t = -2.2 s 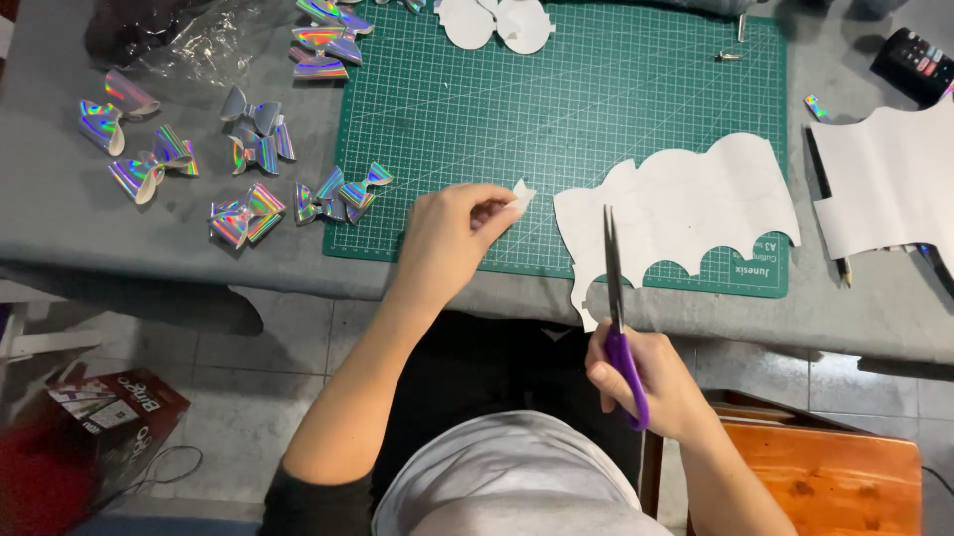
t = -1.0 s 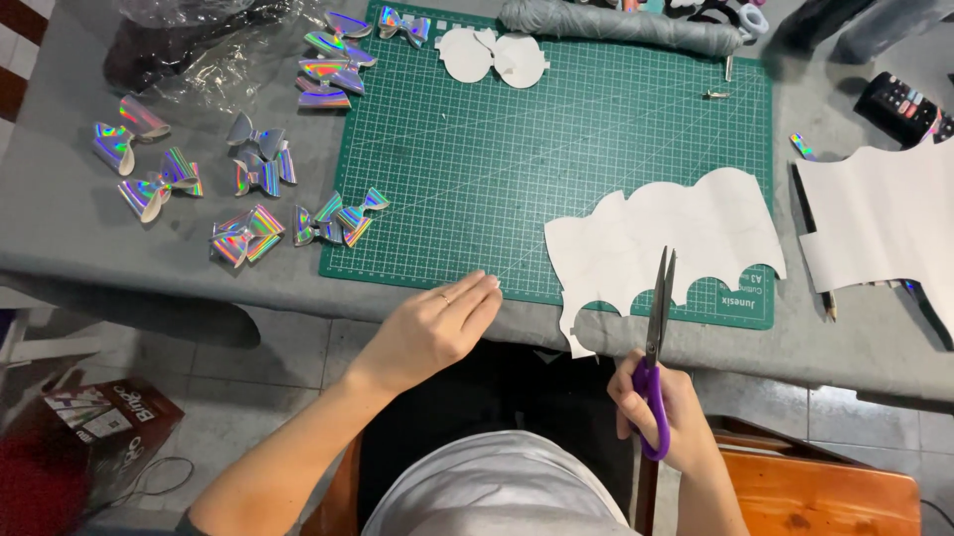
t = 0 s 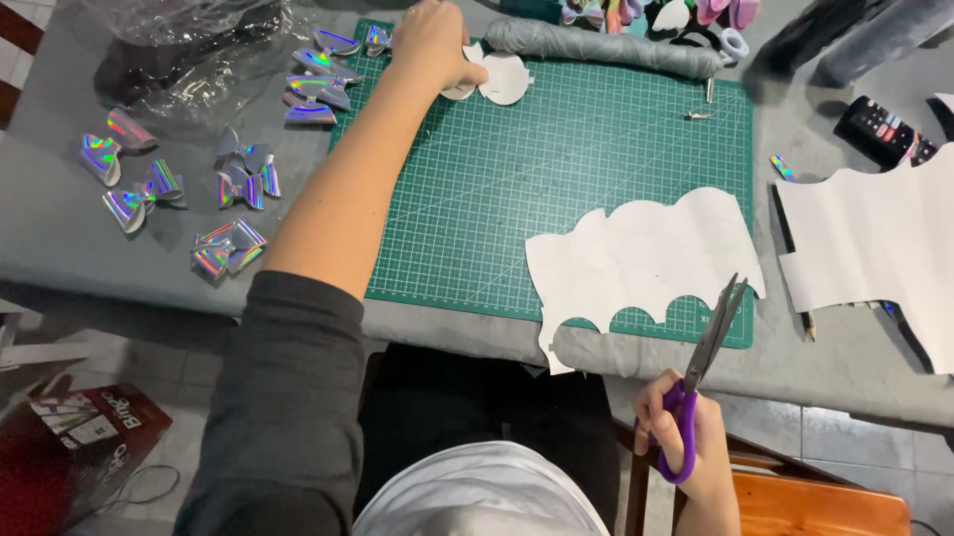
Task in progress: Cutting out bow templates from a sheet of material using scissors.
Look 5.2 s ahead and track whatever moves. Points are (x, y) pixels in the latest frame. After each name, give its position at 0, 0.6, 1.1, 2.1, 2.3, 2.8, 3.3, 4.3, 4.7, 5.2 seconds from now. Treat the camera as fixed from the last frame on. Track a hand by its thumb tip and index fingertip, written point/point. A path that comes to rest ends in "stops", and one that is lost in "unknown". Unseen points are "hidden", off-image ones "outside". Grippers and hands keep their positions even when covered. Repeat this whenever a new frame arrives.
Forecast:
purple-handled scissors: (687, 386) (611, 377) (545, 371) (538, 366) (535, 360) (546, 398) (635, 428) (709, 416) (703, 411) (669, 388)
white sheet with scalloped edges: (644, 262) (644, 262) (644, 262) (644, 262) (644, 262) (644, 262) (644, 262) (671, 269) (674, 273) (635, 272)
small white bow-tail cutout: (473, 54) (532, 184) (538, 315) (523, 313) (522, 307) (502, 284) (489, 60) (478, 84) stops
left hand: (475, 81)/(459, 49) (509, 177)/(507, 181) (525, 316)/(521, 316) (517, 311)/(509, 320) (511, 304)/(503, 312) (503, 285)/(494, 284) (491, 60)/(477, 62) (586, 293)/(570, 221) (573, 298)/(566, 240) (546, 305)/(532, 264)
right hand: (655, 413)/(653, 416) (590, 425)/(590, 416) (518, 419)/(536, 402) (504, 401)/(527, 402) (510, 400)/(526, 404) (552, 448)/(552, 450) (631, 477)/(615, 475) (673, 443)/(674, 448) (660, 438)/(669, 442) (621, 401)/(640, 408)

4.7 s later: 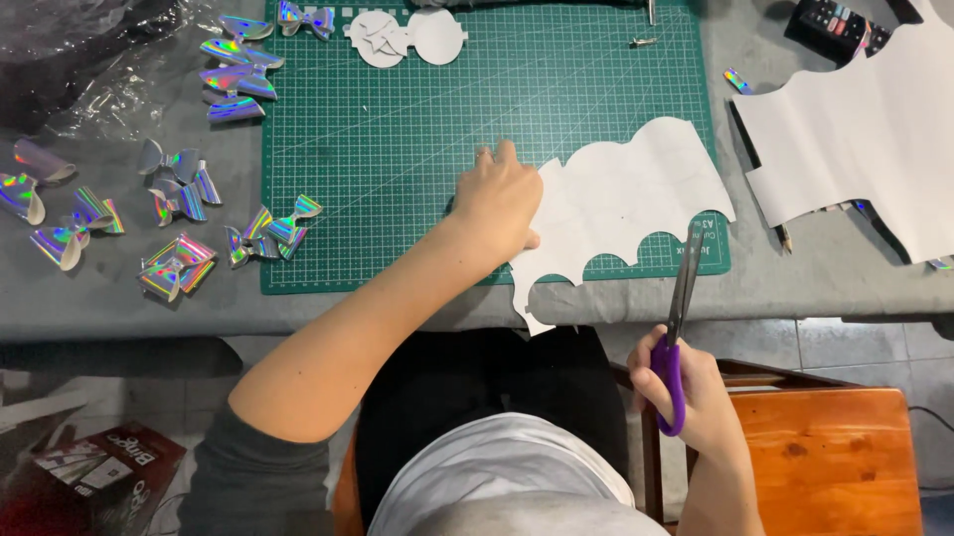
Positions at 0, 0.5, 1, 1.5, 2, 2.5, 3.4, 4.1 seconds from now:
purple-handled scissors: (671, 337) (633, 320) (618, 329) (599, 334) (594, 339) (601, 328) (692, 348) (590, 450)
white sheet with scalloped edges: (617, 201) (571, 204) (517, 239) (514, 240) (507, 235) stops
left hand: (531, 247)/(513, 188) (501, 258)/(480, 218) (501, 328)/(499, 315) (522, 344)/(510, 326) (523, 339)/(512, 322) (527, 340)/(519, 326) (515, 343)/(511, 333) (533, 403)/(532, 361)
right hand: (632, 370)/(643, 372) (589, 341)/(608, 345) (570, 353)/(596, 352) (541, 368)/(590, 334) (554, 369)/(590, 335) (556, 365)/(588, 329) (635, 356)/(665, 333) (561, 504)/(569, 455)

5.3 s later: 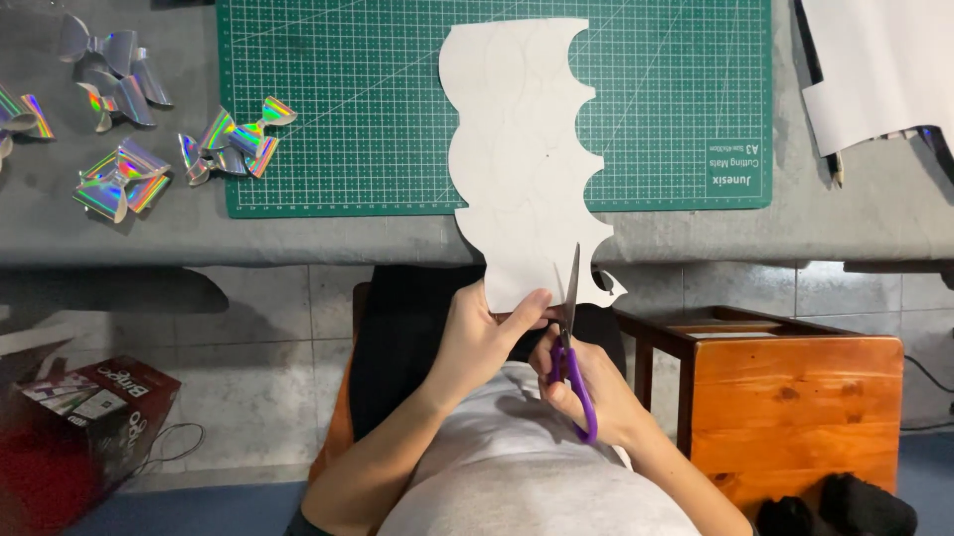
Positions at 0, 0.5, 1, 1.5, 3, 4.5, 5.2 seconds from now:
purple-handled scissors: (566, 342) (565, 342) (565, 347) (562, 347) (574, 349) (587, 353) (582, 351)
white sheet with scalloped edges: (523, 164) (523, 168) (519, 168) (522, 174) (530, 185) (532, 202) (538, 210)
left hand: (543, 296)/(553, 286) (542, 298)/(549, 293) (536, 302)/(545, 292) (537, 304)/(540, 302) (542, 318)/(544, 311) (539, 326)/(504, 359) (532, 320)/(512, 353)
right hand: (553, 394)/(552, 376) (551, 392)/(558, 381) (545, 397)/(565, 388) (545, 401)/(561, 384) (570, 404)/(590, 391) (583, 415)/(614, 392) (583, 412)/(603, 387)

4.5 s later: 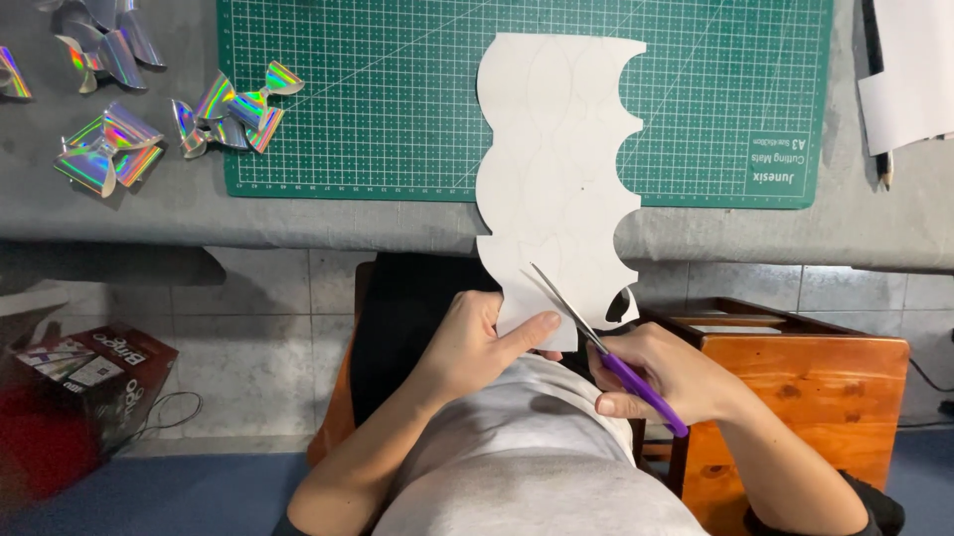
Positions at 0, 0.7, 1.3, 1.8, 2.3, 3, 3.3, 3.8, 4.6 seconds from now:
left hand: (555, 322)/(516, 354) (548, 315)/(523, 347) (549, 316)/(505, 351) (549, 306)/(557, 304) (558, 312)/(561, 316) (560, 312)/(561, 327) (562, 311)/(564, 323) (570, 295)/(570, 304) (578, 299)/(576, 313)
right hand: (596, 417)/(626, 391) (597, 415)/(615, 385) (592, 413)/(629, 386) (574, 404)/(604, 393) (567, 400)/(587, 390) (572, 396)/(582, 393) (570, 393)/(582, 392) (562, 385)/(571, 381) (562, 386)/(558, 375)

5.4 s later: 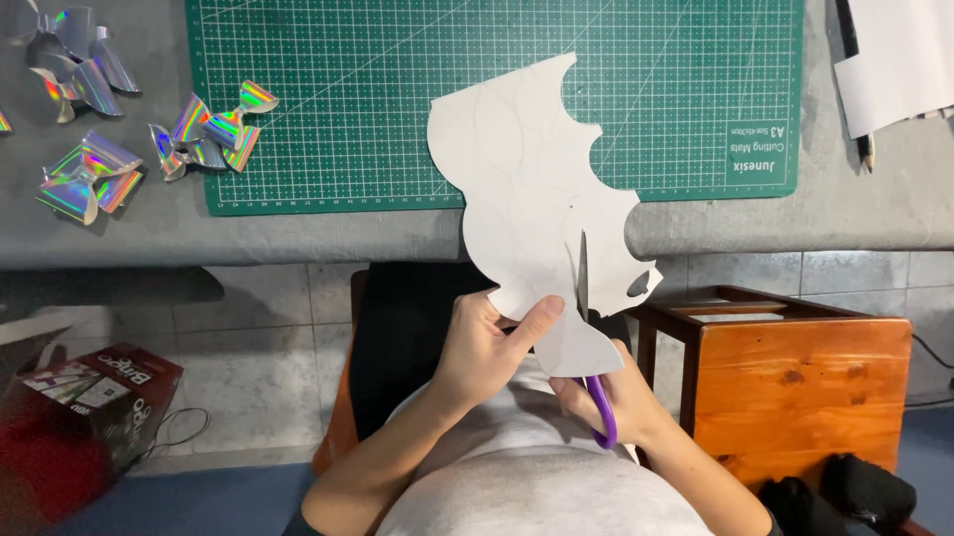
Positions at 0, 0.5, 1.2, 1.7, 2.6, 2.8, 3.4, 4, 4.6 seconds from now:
white sheet with scalloped edges: (537, 208) (542, 217) (544, 225) (547, 227) (537, 215) (556, 236) (561, 240) (567, 241) (574, 240)
left hand: (559, 305)/(559, 315) (559, 313)/(562, 319) (560, 321)/(560, 323) (559, 324)/(563, 329) (538, 299)/(543, 304) (548, 315)/(554, 310) (552, 320)/(554, 316) (553, 319)/(558, 314) (560, 332)/(565, 330)
right hand: (563, 387)/(557, 382) (573, 398)/(567, 386) (579, 400)/(577, 393) (595, 405)/(584, 393) (577, 412)/(587, 405) (587, 402)/(557, 358) (588, 404)/(586, 378) (579, 403)/(595, 386) (573, 400)/(590, 388)

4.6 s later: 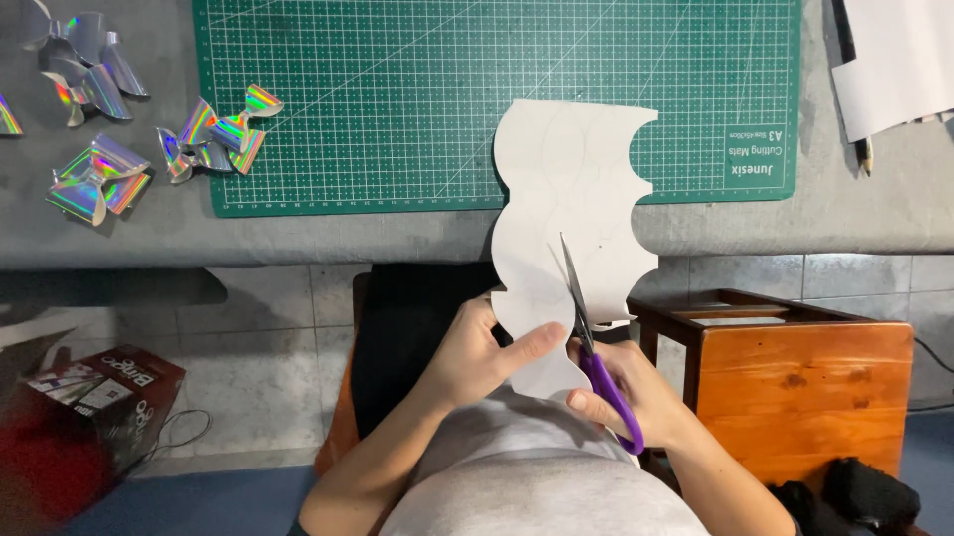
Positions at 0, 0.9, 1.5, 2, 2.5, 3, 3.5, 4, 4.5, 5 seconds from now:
purple-handled scissors: (587, 348) (590, 352) (608, 330) (602, 335) (597, 334) (601, 334) (594, 328) (598, 323) stops
white sheet with scalloped edges: (569, 243) (590, 259) (571, 252) (576, 265) (574, 262) (575, 266) (576, 264) (576, 260) (582, 259) (584, 257)
left hand: (556, 334)/(562, 332) (520, 315)/(505, 332) (505, 292)/(491, 317) (513, 308)/(493, 333) (514, 307)/(494, 329) (515, 311)/(500, 331) (518, 311)/(503, 328) (518, 305)/(510, 317) stops
right hand: (570, 402)/(587, 391) (622, 426)/(608, 404) (619, 408)/(649, 374) (633, 402)/(661, 377) (630, 407)/(651, 368) (625, 409)/(659, 375) (621, 408)/(651, 359) (611, 397)/(653, 355) stops

